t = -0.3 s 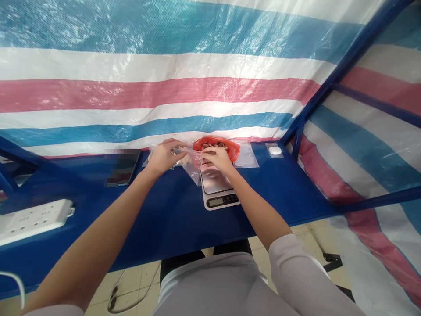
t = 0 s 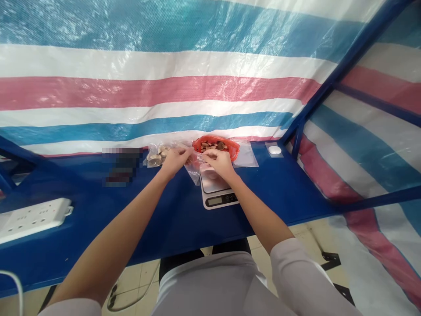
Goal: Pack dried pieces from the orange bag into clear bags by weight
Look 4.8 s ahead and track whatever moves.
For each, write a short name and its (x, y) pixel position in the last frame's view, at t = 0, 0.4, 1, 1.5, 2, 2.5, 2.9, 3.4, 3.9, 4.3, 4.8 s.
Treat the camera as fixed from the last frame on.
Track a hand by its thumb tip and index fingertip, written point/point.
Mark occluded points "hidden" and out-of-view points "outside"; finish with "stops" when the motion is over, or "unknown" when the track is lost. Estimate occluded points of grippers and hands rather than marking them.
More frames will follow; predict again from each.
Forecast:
small clear zip bag: (195, 167) (197, 170) (196, 170) (196, 172) (200, 169) (204, 166) (204, 164) (201, 164) (206, 163) (198, 155) (198, 153)
left hand: (196, 147)/(194, 158) (199, 152)/(195, 158) (202, 156)/(199, 160) (204, 158)/(201, 162) (199, 161)/(196, 157) (211, 173)/(203, 144) (207, 168)/(208, 151) (201, 175)/(203, 150) (214, 168)/(208, 144) (209, 158)/(201, 143) (208, 153)/(200, 140)
right hand: (203, 156)/(201, 156) (202, 161)/(201, 161) (199, 163)/(200, 165) (200, 161)/(201, 166) (207, 159)/(206, 161) (208, 158)/(206, 159) (209, 151)/(206, 149) (205, 156)/(205, 156) (204, 155)/(202, 156) (215, 148)/(211, 148) (208, 150)/(204, 147)

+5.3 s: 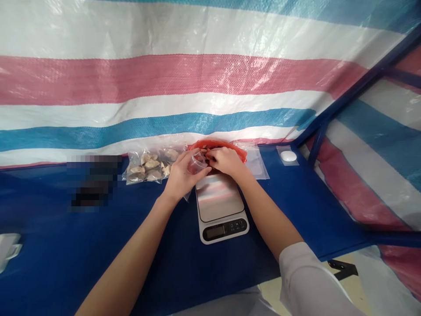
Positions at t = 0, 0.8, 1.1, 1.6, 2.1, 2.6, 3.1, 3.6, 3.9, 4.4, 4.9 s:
small clear zip bag: (197, 166) (195, 166) (195, 167) (196, 172) (196, 167) (195, 167) (195, 167) (198, 171) (197, 175) (195, 175) (189, 169)
tan dried slice: hidden hidden hidden hidden hidden hidden (212, 160) (207, 161) (201, 166) hidden hidden
left hand: (210, 169)/(202, 150) (208, 168)/(200, 151) (210, 170)/(203, 152) (216, 174)/(211, 157) (211, 171)/(202, 149) (209, 170)/(202, 150) (208, 170)/(202, 151) (214, 175)/(211, 155) (217, 177)/(213, 160) (214, 175)/(211, 156) (204, 169)/(200, 152)
right hand: (211, 159)/(206, 158) (211, 157)/(207, 157) (212, 154)/(208, 153) (203, 164)/(197, 169) (211, 160)/(203, 157) (213, 170)/(210, 169) (212, 163)/(210, 164) (211, 162)/(204, 161) (206, 168)/(201, 172) (205, 171)/(196, 169) (216, 159)/(210, 156)

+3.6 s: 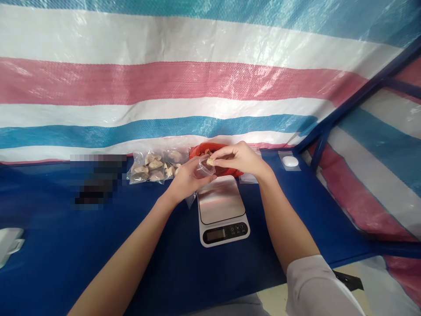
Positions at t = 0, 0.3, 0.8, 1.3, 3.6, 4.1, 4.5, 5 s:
small clear zip bag: (201, 172) (200, 175) (198, 175) (192, 169) (199, 173) (197, 169) stops
left hand: (217, 177)/(213, 156) (219, 178)/(216, 161) (216, 177)/(214, 158) (207, 170)/(203, 154) (217, 176)/(215, 162) (211, 173)/(209, 156) stops
right hand: (214, 163)/(207, 162) (209, 169)/(204, 172) (208, 171)/(199, 170) (219, 161)/(213, 158) unknown

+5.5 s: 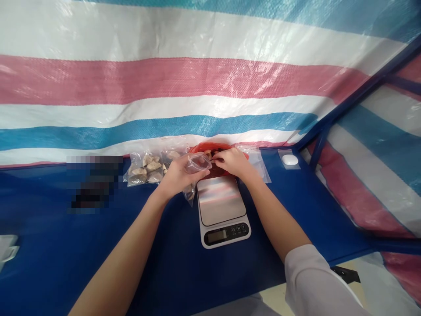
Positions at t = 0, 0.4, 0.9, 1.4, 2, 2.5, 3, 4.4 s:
small clear zip bag: (196, 169) (197, 170) (198, 176) (197, 175) (192, 169) stops
tan dried slice: (216, 160) (213, 158) (202, 167) hidden hidden hidden hidden hidden
left hand: (210, 171)/(208, 160) (212, 173)/(209, 155) (217, 177)/(215, 162) (215, 177)/(213, 162) (208, 170)/(205, 160) (203, 169)/(202, 156) (203, 170)/(202, 157) (206, 171)/(204, 160)
right hand: (217, 160)/(212, 159) (215, 157)/(210, 157) (208, 169)/(204, 174) (206, 169)/(199, 172) (225, 157)/(217, 156) (221, 156)/(214, 153) (220, 155)/(214, 149) (229, 156)/(226, 158)

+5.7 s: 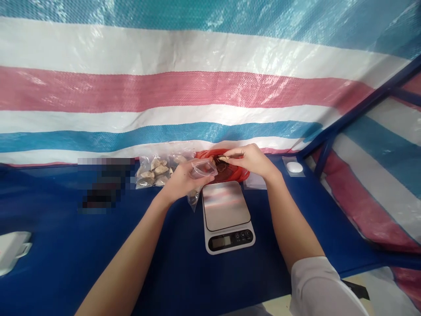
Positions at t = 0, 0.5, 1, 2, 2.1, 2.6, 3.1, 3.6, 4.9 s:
small clear zip bag: (201, 176) (201, 180) (200, 180) (219, 190) (223, 194) (228, 195) stops
left hand: (215, 178)/(214, 165) (220, 182)/(218, 174) (220, 183)/(217, 169) (216, 206)/(210, 179) (215, 208)/(211, 182) (219, 212)/(215, 190) (197, 204)/(197, 188) (192, 209)/(191, 191) (192, 208)/(190, 189)

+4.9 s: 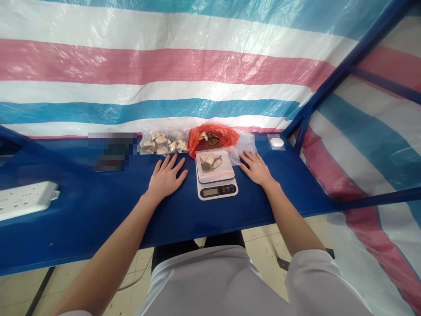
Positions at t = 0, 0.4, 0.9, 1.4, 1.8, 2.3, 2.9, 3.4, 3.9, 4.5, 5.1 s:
small clear zip bag: (216, 162) (216, 162) (216, 162) (219, 163) (217, 164) (210, 159) (210, 160) (209, 160) (207, 159) (207, 162) (207, 164)
left hand: (185, 171)/(184, 158) (186, 171)/(184, 158) (185, 167)/(184, 156) (206, 168)/(209, 159) (205, 169)/(208, 160) (211, 140)/(211, 136) (205, 141)/(202, 146) (200, 137)/(200, 146) (195, 139)/(197, 144) (194, 144)/(194, 145) (195, 145)/(194, 148)

